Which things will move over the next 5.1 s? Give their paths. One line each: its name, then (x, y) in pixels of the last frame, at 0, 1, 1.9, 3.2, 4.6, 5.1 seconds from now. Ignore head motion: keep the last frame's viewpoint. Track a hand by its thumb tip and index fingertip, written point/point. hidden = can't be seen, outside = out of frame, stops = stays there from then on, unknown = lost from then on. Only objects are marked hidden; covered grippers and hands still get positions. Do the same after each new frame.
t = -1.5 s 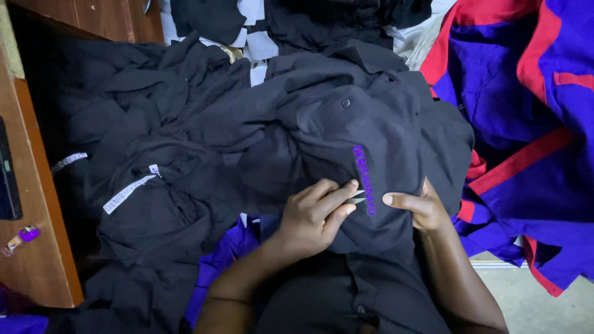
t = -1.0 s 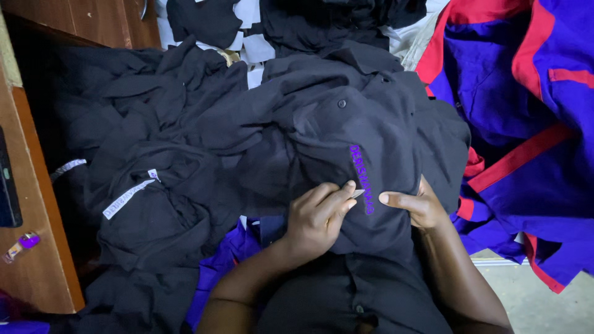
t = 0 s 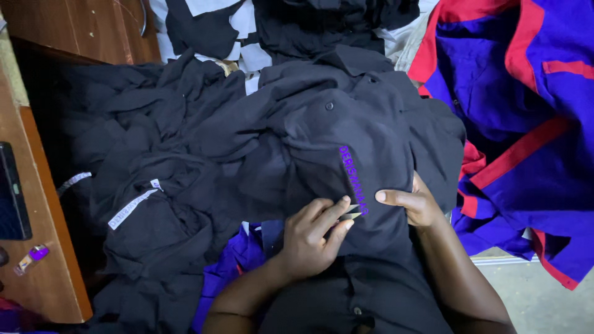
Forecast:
black polo shirt with purple lettering: (345, 150) (347, 149) (346, 149) (345, 148) (357, 172) (335, 121)
left hand: (350, 225)/(348, 205) (349, 224)/(351, 204) (355, 224)/(351, 206) (359, 227)/(351, 209) (271, 152)/(281, 125) (319, 100)/(333, 92)
right hand: (379, 202)/(373, 172) (380, 202)/(375, 171) (378, 203)/(373, 179) (375, 200)/(369, 172) (396, 264)/(386, 233) (353, 147)/(345, 104)

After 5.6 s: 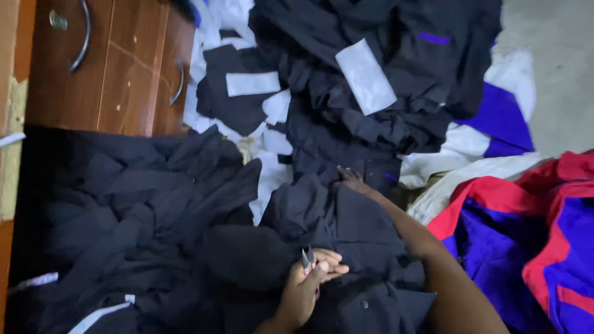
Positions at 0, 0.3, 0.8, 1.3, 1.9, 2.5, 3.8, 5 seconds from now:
small metal thread snips: (307, 261) (310, 259) hidden hidden outside outside outside hidden
black polo shirt with purple lettering: (343, 260) (347, 266) outside outside outside hidden hidden hidden
black polo shirt with purple lettering: (339, 158) (338, 154) (326, 310) outside outside outside outside outside
left hand: (326, 267)/(337, 271) (327, 269)/(337, 271) (293, 300)/(271, 269) outside outside outside outside outside
right hand: (331, 199)/(322, 189) (354, 172)/(349, 170) outside outside outside outside (444, 257)/(466, 230) outside

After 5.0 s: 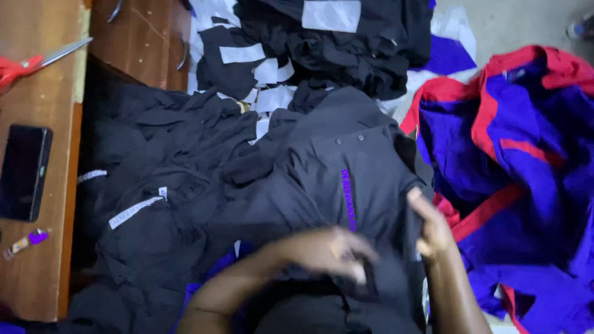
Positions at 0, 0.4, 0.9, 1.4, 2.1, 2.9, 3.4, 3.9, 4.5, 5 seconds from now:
small metal thread snips: hidden hidden (357, 259) (351, 237) (343, 205) (345, 204) (348, 201) (349, 211) stops
black polo shirt with purple lettering: (339, 172) (337, 177) (345, 181) stops
left hand: (368, 274)/(374, 260) (356, 254)/(371, 249) (353, 259)/(378, 245) (345, 215)/(343, 181) (344, 215)/(344, 198) (345, 212)/(347, 203) (345, 209)/(348, 201) (349, 223)/(349, 206) stops
right hand: (407, 204)/(395, 197) (369, 216)/(368, 199) (382, 204)/(371, 198) (367, 199)/(372, 182) (367, 200)/(371, 184) (365, 202)/(368, 186) (364, 208)/(369, 193) (366, 206)/(368, 190) (366, 215)/(368, 195) (366, 216)/(367, 196)

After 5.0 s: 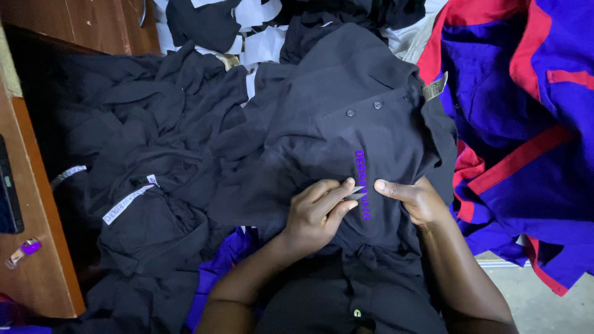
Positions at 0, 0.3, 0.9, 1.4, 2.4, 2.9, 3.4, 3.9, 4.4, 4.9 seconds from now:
small metal thread snips: (353, 193) (351, 192) (355, 215) (354, 218) (359, 219) (357, 220) (356, 225) (367, 229) (358, 223) (363, 220)
left hand: (354, 206)/(354, 188) (351, 205)/(352, 188) (356, 227)/(357, 208) (354, 231)/(356, 212) (358, 226)/(360, 212) (359, 230)/(359, 211) (359, 237)/(359, 217) (369, 239)/(366, 221) (361, 235)/(357, 218) (365, 233)/(362, 218)
right hand: (377, 188)/(378, 163) (377, 189)/(377, 165) (371, 218)/(369, 182) (374, 207)/(370, 182) (374, 203)/(370, 185) (375, 200)/(370, 183) stops

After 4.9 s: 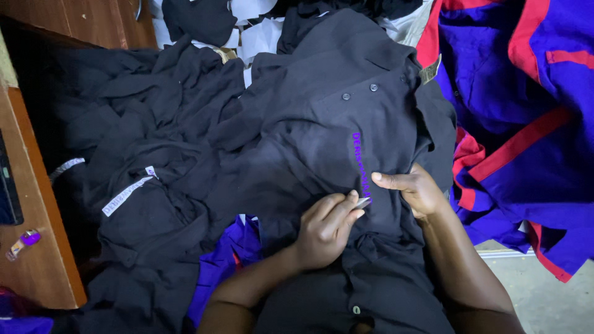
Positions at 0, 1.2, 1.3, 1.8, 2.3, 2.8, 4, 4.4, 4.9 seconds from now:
small metal thread snips: (361, 202) hidden hidden (344, 155) (346, 153) (349, 150) (367, 112) (346, 94) (260, 52)
black polo shirt with purple lettering: (348, 133) (356, 135) (351, 137) (353, 140) (352, 142) (354, 144) (364, 138) (327, 78) (365, 110)
black polo shirt with purple lettering: hidden (301, 17) (301, 17) (301, 17) (301, 17) (301, 17) (301, 17) outside outside
left hand: (363, 215)/(360, 200) (341, 166)/(353, 171) (342, 177)/(356, 164) (341, 169)/(341, 134) (347, 168)/(348, 149) (347, 162)/(352, 146) (357, 117)/(376, 98) (346, 94)/(358, 76) (277, 55)/(293, 56)
right hand: (372, 182)/(369, 165) (395, 197)/(389, 168) (399, 180)/(394, 150) (378, 179)/(376, 163) (383, 178)/(380, 158) (381, 184)/(377, 166) (456, 168)/(450, 177) (309, 33)/(311, 40) outside

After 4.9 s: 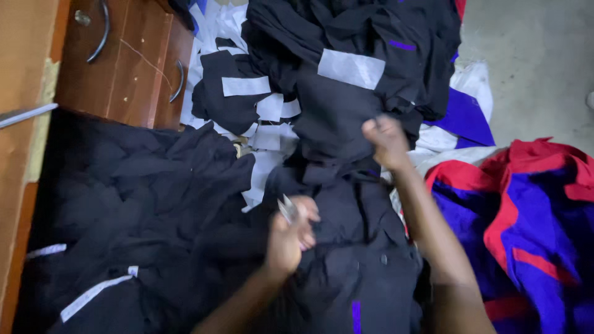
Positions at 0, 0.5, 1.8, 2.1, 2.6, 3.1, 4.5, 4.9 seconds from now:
small metal thread snips: (289, 211) hidden outside outside hidden hidden outside outside
black polo shirt with purple lettering: (339, 130) (323, 285) (332, 326) (325, 331) outside outside outside outside
left hand: (306, 226)/(316, 217) (300, 223)/(289, 222) outside outside outside/(311, 298) outside outside/(354, 330) outside
right hand: (358, 137)/(371, 146) outside outside (370, 320)/(399, 288) outside/(432, 329) outside (393, 329)/(393, 304) (394, 326)/(394, 302)

